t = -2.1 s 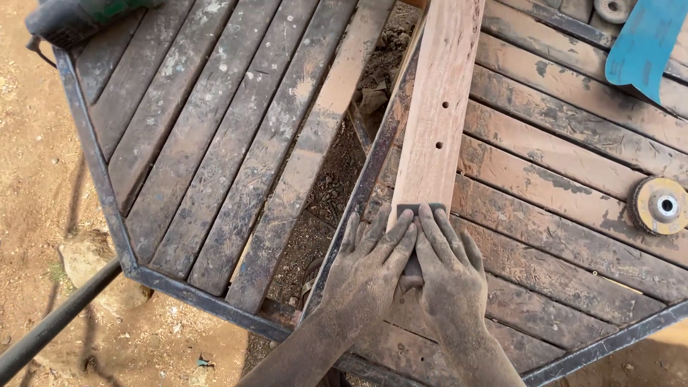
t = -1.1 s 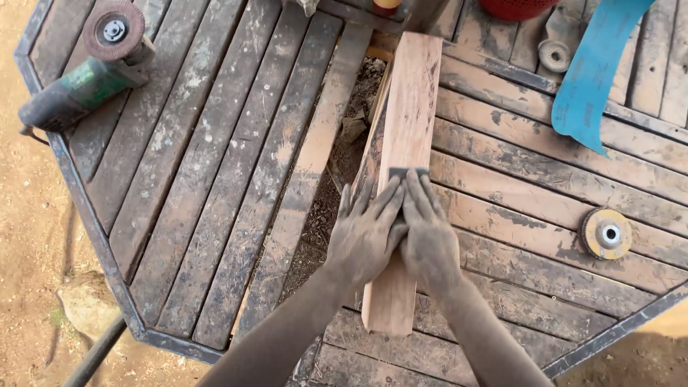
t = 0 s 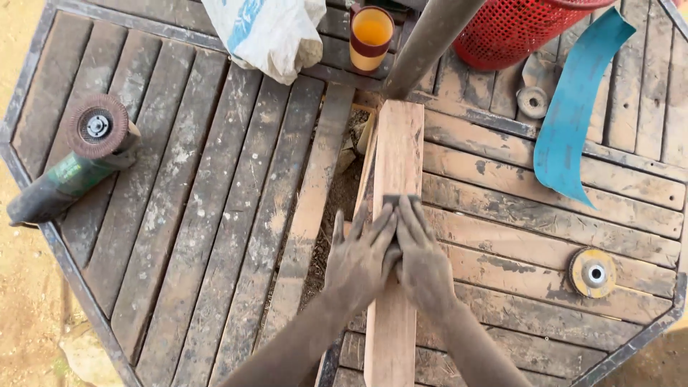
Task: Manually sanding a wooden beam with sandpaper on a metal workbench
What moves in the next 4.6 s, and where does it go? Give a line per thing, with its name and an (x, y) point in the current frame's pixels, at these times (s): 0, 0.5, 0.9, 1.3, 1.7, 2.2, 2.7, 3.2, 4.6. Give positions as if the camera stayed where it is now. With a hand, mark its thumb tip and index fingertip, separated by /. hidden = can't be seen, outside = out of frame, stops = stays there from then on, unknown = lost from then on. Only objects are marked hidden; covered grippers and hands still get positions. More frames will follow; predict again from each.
wooden beam with two holes: (393, 247) (393, 247) (399, 249) (400, 251) (408, 247) (409, 236) (409, 239) (411, 235) (397, 240)
folded dark sandpaper: (400, 210) (400, 213) (417, 145) (425, 190) (435, 147) (441, 165) (440, 156) (441, 153) (432, 299)
left hand: (405, 239)/(400, 204) (403, 241)/(399, 206) (418, 185)/(409, 154) (392, 212)/(373, 200) (394, 210)/(376, 201) (395, 207)/(377, 200) (392, 210)/(376, 204) (392, 210)/(375, 204) (388, 210)/(379, 209)
right hand: (406, 244)/(400, 199) (402, 243)/(400, 199) (411, 173)/(415, 135) (400, 208)/(404, 177) (416, 169)/(412, 145) (430, 183)/(416, 155) (432, 190)/(416, 156) (428, 195)/(416, 156) (424, 319)/(429, 289)

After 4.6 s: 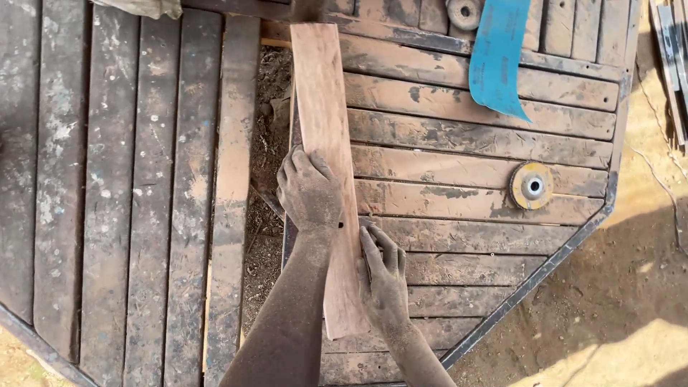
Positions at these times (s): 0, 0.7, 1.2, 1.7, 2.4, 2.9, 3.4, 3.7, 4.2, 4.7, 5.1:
wooden beam with two holes: (333, 183) (329, 172) (331, 170) (327, 171) (329, 165) (330, 166) (330, 163) (333, 163) stops
folded dark sandpaper: (369, 236) (388, 253) (442, 250) (442, 250) (442, 250) (439, 241) (535, 212) (581, 181) (497, 170) (398, 164) (438, 172)
yellow flap disc: (531, 186) (531, 186) (541, 182) (522, 249) hidden hidden hidden hidden hidden hidden hidden
yellow flap disc: hidden hidden hidden (534, 193) (515, 230) (491, 283) stops
left hand: (312, 152)/(305, 152) (315, 152)/(305, 163) (316, 152)/(303, 166) (312, 153)/(301, 167) (317, 151)/(304, 165) (319, 150)/(307, 165) stops
right hand: (363, 258)/(365, 228) (394, 248)/(407, 218) (516, 191)/(551, 173) (507, 252)/(538, 219) (506, 239)/(535, 202) (424, 250)/(465, 212) (526, 206)/(528, 199) (569, 176)/(578, 164) (497, 179)/(507, 160) (408, 163)/(412, 146) (441, 169)/(448, 161)

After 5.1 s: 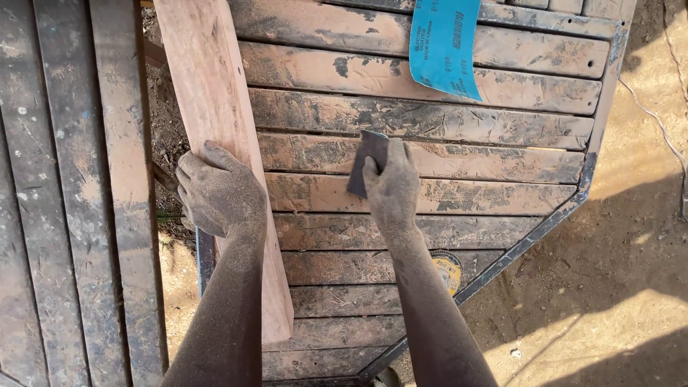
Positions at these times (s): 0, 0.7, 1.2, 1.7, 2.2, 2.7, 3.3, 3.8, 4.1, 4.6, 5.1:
wooden beam with two holes: (230, 156) (232, 159) (231, 159) (231, 160) (232, 161) (229, 160) (228, 178) (232, 185) (239, 182) stops
folded dark sandpaper: (367, 163) (400, 169) (411, 193) (448, 172) (401, 215) (405, 222) (325, 267) (265, 326) (261, 351) (232, 255) (239, 235)
left hand: (205, 145)/(200, 162) (204, 146)/(198, 161) (205, 146)/(200, 162) (205, 147)/(195, 158) (204, 147)/(197, 161) (204, 147)/(197, 162) (196, 147)/(195, 163) (185, 165)/(187, 167) (191, 249)/(206, 236) (184, 180)/(150, 175) (200, 172)/(182, 174)
right hand: (370, 160)/(379, 150) (405, 165)/(414, 165) (414, 186)/(422, 180) (449, 163)/(454, 157) (403, 206)/(408, 202) (413, 224)/(410, 216) (338, 270)/(357, 224) (251, 326)/(273, 300) (250, 339)/(278, 306) (210, 226)/(248, 210) (212, 192)/(257, 180)

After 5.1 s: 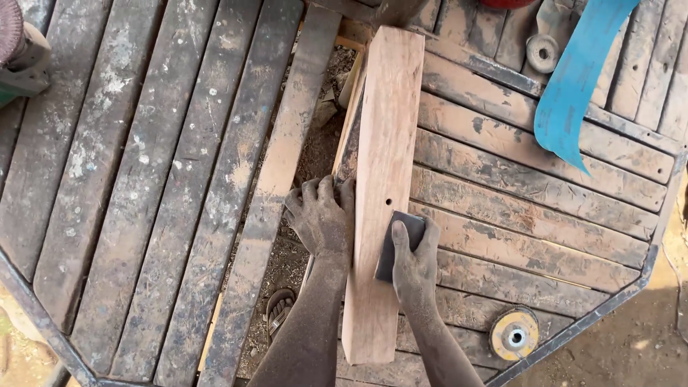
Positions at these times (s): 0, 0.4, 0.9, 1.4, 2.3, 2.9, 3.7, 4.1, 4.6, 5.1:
folded dark sandpaper: (399, 246) (409, 163) (425, 122) (420, 53) (426, 72) (422, 81) (412, 72) (397, 313) (409, 283) (415, 196)
left hand: (352, 183)/(332, 182) (352, 181)/(331, 178) (351, 176)/(327, 166) (347, 182)/(329, 183) (349, 180)/(330, 183) (346, 178)/(326, 178) (342, 184)/(314, 177) (343, 181)/(320, 184) (343, 179)/(327, 171) (345, 182)/(330, 182)
right hand: (394, 202)/(414, 201) (406, 123)/(427, 126) (415, 75)/(433, 87) (413, 40)/(428, 52) (416, 35)/(431, 53) (420, 37)/(429, 64) (417, 59)/(430, 70) (407, 286)/(413, 273) (401, 260)/(432, 241) (405, 171)/(417, 189)

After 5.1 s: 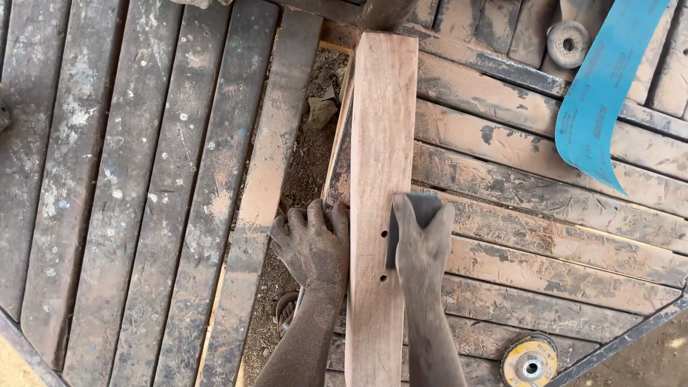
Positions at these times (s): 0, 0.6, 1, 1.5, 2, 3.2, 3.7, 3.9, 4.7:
folded dark sandpaper: (410, 226) (437, 204) (439, 217) (434, 243) (438, 238) (425, 167) (423, 167) (425, 150) (421, 108)
left hand: (334, 205)/(318, 206) (337, 206)/(316, 209) (338, 209)/(318, 213) (384, 260)/(370, 244) (420, 262)/(421, 254) (385, 145)/(349, 132) (384, 143)/(346, 123) (386, 141)/(345, 117) (391, 143)/(352, 119)
right hand: (397, 199)/(414, 214) (403, 198)/(456, 171) (462, 208)/(457, 180) (444, 234)/(439, 221) (420, 244)/(427, 235) (424, 158)/(452, 131) (422, 155)/(429, 153) (423, 144)/(428, 149) (422, 98)/(427, 103)

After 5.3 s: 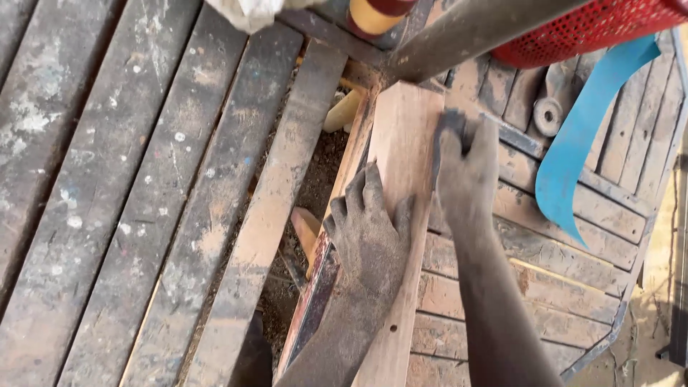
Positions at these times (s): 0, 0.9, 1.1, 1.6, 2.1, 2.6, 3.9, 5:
folded dark sandpaper: (449, 142) (438, 152) (452, 134) (446, 146) (476, 139) (437, 163) (435, 151) (457, 88)
right hand: (447, 152)/(456, 159) (446, 133)/(455, 138) (451, 128)/(461, 133) (452, 127)/(460, 131) (476, 121)/(482, 125) (441, 141)/(448, 148) (445, 126)/(452, 129) (459, 87)/(469, 105)

